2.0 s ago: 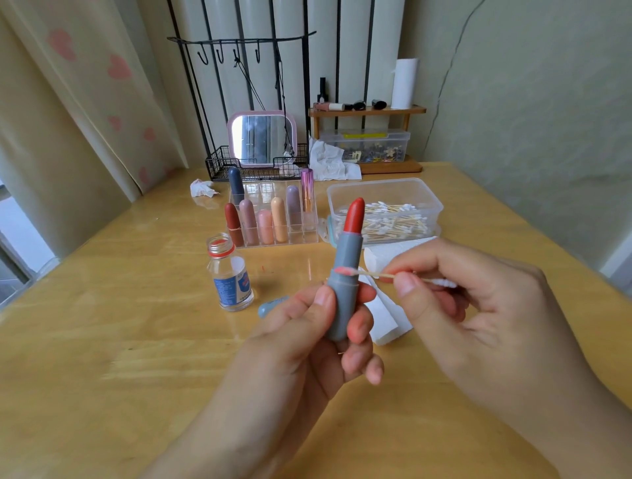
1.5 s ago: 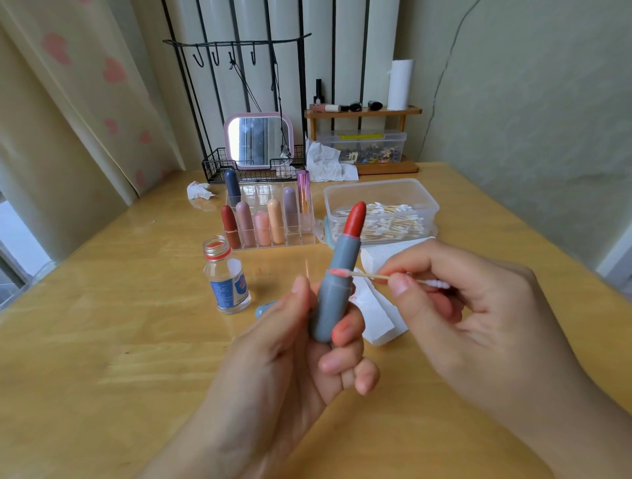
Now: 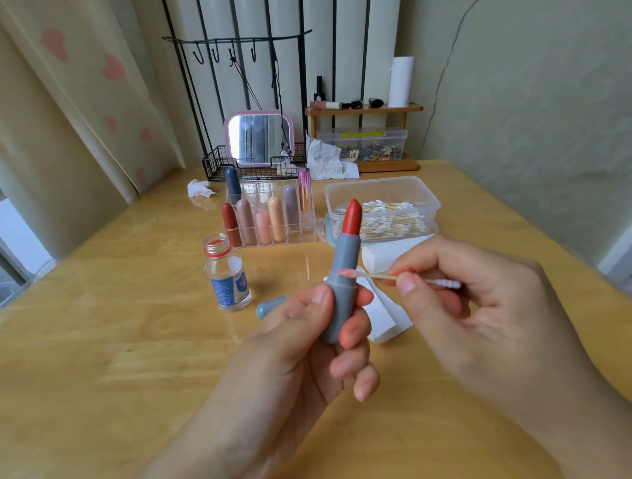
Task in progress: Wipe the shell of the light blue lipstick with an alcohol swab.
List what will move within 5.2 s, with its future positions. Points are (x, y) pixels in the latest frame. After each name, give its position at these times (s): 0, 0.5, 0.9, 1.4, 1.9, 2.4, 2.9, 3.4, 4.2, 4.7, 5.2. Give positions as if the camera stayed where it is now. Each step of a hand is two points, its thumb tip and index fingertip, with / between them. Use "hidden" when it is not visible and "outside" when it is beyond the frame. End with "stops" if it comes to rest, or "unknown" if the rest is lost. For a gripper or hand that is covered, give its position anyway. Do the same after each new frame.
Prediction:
pink-stained cotton swab: (399, 278) (404, 257) (406, 252) (395, 276) (400, 265) (404, 257) (405, 276) (387, 282) (404, 274) (391, 278) (394, 279)
left hand: (348, 290)/(382, 295) (357, 300)/(365, 296) (343, 285)/(390, 296) (355, 296)/(385, 292) (360, 305)/(361, 293) (344, 285)/(388, 289) (352, 295)/(381, 287) (348, 308)/(364, 305) (343, 276)/(387, 273) (337, 278)/(387, 286) (343, 280)/(385, 285)
right hand: (402, 273)/(393, 294) (409, 258)/(395, 273) (412, 256)/(398, 266) (398, 271)/(390, 291) (404, 265)/(392, 285) (405, 259)/(394, 275) (406, 278)/(401, 299) (386, 283)/(382, 303) (406, 277)/(397, 287) (394, 282)/(386, 300) (402, 279)/(394, 297)

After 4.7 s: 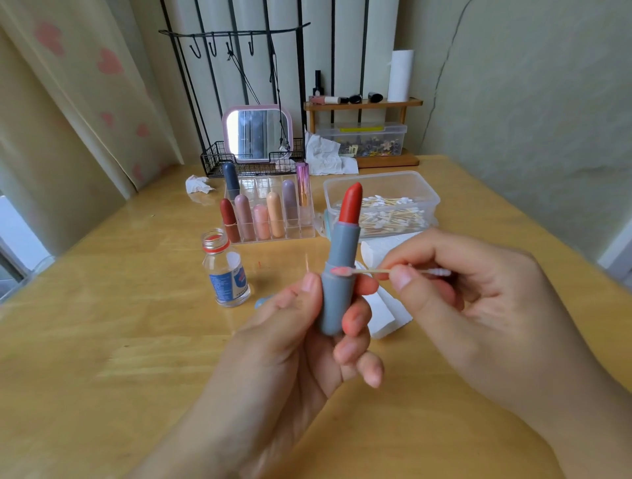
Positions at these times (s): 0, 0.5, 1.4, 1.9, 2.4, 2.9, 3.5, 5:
light blue lipstick tube: (341, 265) (339, 263) (333, 260) (339, 268) (327, 272) (323, 271) (324, 268) (336, 257)
pink-stained cotton swab: (390, 272) (393, 273) (407, 265) (378, 276) (377, 293) (385, 288) (371, 286) (389, 271)
left hand: (336, 272)/(386, 280) (341, 274)/(383, 279) (334, 268)/(384, 275) (367, 312)/(347, 294) (359, 309)/(325, 280) (354, 300)/(318, 272) (354, 300)/(319, 274) (342, 268)/(371, 279)
right hand: (392, 275)/(385, 294) (401, 273)/(393, 291) (415, 266)/(395, 283) (377, 277)/(368, 291) (371, 294)/(365, 309) (380, 289)/(374, 304) (368, 290)/(365, 311) (397, 280)/(375, 285)

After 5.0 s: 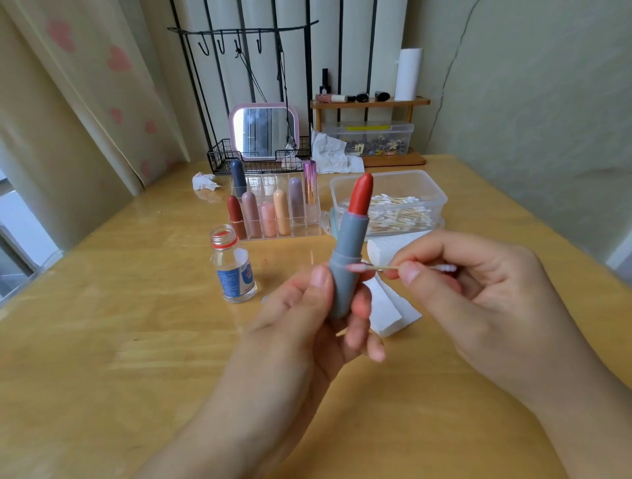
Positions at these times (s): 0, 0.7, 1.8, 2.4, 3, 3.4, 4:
light blue lipstick tube: (347, 253) (357, 263) (358, 259) (349, 263) (352, 264) (356, 265) (347, 263)
pink-stained cotton swab: (400, 268) (400, 269) (407, 263) (415, 264) (401, 269) (406, 265) (408, 271)
left hand: (352, 264)/(382, 275) (352, 278)/(387, 277) (349, 273)/(394, 278) (337, 266)/(377, 284) (336, 268)/(387, 288) (357, 275)/(395, 287) (340, 268)/(385, 291)
right hand: (408, 277)/(385, 281) (401, 275)/(389, 285) (411, 266)/(394, 278) (416, 267)/(400, 277) (405, 275)/(388, 283) (396, 272)/(396, 287) (412, 276)/(395, 287)

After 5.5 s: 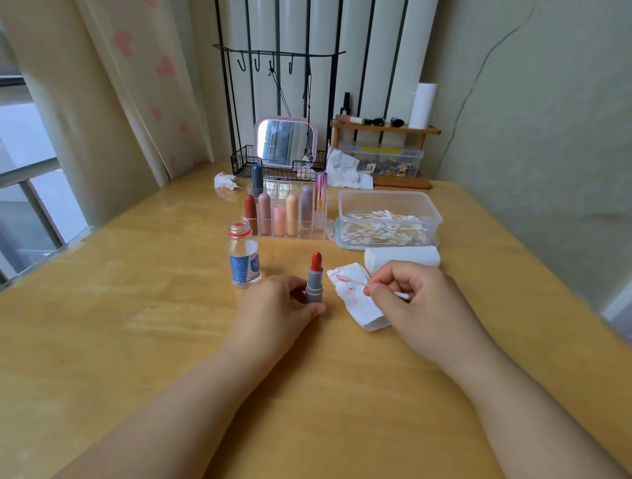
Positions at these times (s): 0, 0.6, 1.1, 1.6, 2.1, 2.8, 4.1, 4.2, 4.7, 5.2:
light blue lipstick tube: (314, 282) (312, 296) stops
light blue lipstick cap: hidden hidden (286, 286) (285, 254) (304, 266) (312, 281) (310, 279) stops
pink-stained cotton swab: (373, 287) (366, 292) (366, 294) (366, 271) (365, 268) (356, 281) (362, 279) (351, 293) (348, 302) (360, 281)
left hand: (323, 300)/(314, 284) (322, 300)/(304, 273) (282, 285)/(281, 268) (279, 252)/(288, 246) (311, 254)/(319, 275) (319, 270)/(318, 281) (320, 271)/(325, 287) (317, 267)/(323, 286) (318, 271)/(315, 283) (315, 269)/(320, 285)
right hand: (369, 286)/(368, 300) (361, 288)/(362, 305) (358, 292)/(359, 310) (356, 274)/(355, 276) (362, 276)/(353, 273) (360, 285)/(355, 287) (352, 288)/(352, 300) (343, 300)/(342, 302) (345, 305)/(343, 314) (354, 287)/(350, 298)

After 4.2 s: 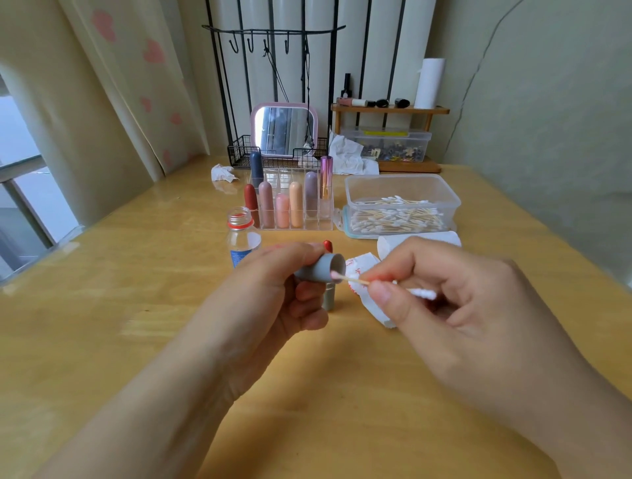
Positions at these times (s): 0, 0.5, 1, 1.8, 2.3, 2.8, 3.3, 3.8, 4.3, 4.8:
light blue lipstick tube: (329, 289) (329, 289) (329, 289) (329, 289) (329, 289) (329, 289) (329, 289) (329, 289) (329, 289) (309, 280)
light blue lipstick cap: (321, 268) (318, 272) (323, 269) (331, 253) (330, 252) (342, 256) (349, 267) (309, 242) (283, 270) (295, 290)
pink-stained cotton swab: (381, 285) (373, 300) (391, 276) (408, 261) (403, 274) (407, 263) (407, 260) (390, 256) (353, 325) (340, 322)
left hand: (334, 257)/(343, 279) (335, 261)/(332, 275) (332, 260)/(339, 278) (337, 250)/(358, 256) (326, 254)/(352, 250) (341, 266)/(360, 254) (356, 272)/(375, 268) (321, 258)/(320, 245) (278, 257)/(280, 250) (295, 278)/(292, 269)
right hand: (370, 295)/(369, 297) (372, 301)/(369, 312) (382, 279)/(377, 292) (392, 266)/(392, 279) (386, 283)/(384, 295) (388, 274)/(381, 285) (398, 265)/(390, 272) (383, 264)/(383, 267) (353, 316)/(345, 319) (321, 280)/(329, 249)

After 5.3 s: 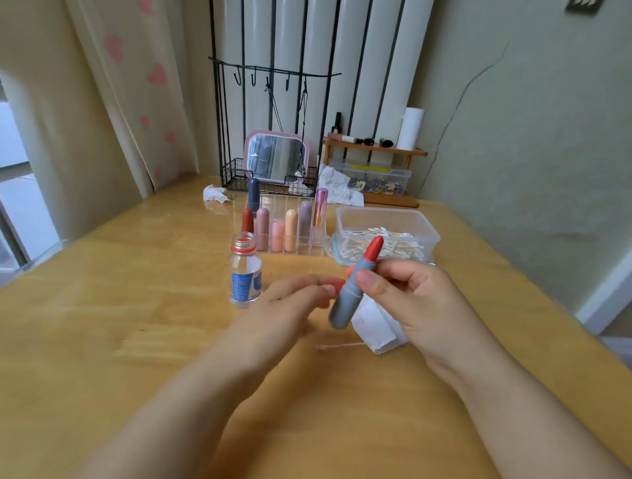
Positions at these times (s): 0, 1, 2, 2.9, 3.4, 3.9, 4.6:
light blue lipstick tube: (354, 286) (417, 273) (422, 283) (307, 244) (260, 246) (330, 266) (338, 278)
light blue lipstick cap: hidden hidden hidden (292, 320) (288, 316) (370, 233) (339, 261)
left hand: (337, 287)/(352, 286) (379, 290)/(370, 286) (374, 297)/(384, 316) (297, 247)/(304, 259) (285, 252)/(291, 258) (324, 277)/(335, 281) (329, 285)/(331, 297)
right hand: (357, 278)/(343, 287) (365, 255)/(353, 271) (371, 265)/(353, 278) (338, 298)/(330, 279) (281, 318)/(285, 312) (369, 232)/(365, 225) (331, 266)/(323, 245)

